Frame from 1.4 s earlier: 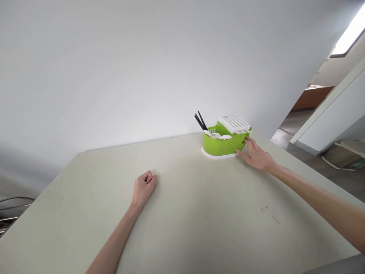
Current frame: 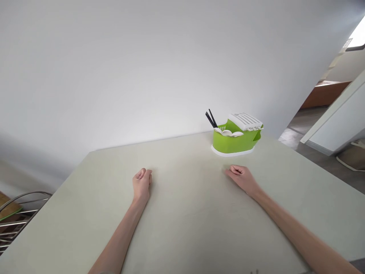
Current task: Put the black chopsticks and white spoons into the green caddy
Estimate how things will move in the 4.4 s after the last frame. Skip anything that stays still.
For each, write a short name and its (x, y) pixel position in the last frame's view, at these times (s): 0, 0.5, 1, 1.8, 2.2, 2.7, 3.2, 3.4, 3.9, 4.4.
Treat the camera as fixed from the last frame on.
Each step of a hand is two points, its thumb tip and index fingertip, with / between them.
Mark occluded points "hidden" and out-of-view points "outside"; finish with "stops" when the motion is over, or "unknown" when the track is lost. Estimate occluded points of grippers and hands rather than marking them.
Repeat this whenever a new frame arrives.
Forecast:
left hand: (152, 171)/(140, 179) (152, 171)/(140, 179) (154, 173)/(142, 181) (152, 167)/(141, 181) (156, 171)/(142, 181) (157, 174)/(145, 182) (158, 174)/(146, 182) (158, 174)/(146, 182) (159, 175)/(146, 182) (163, 177)/(148, 182)

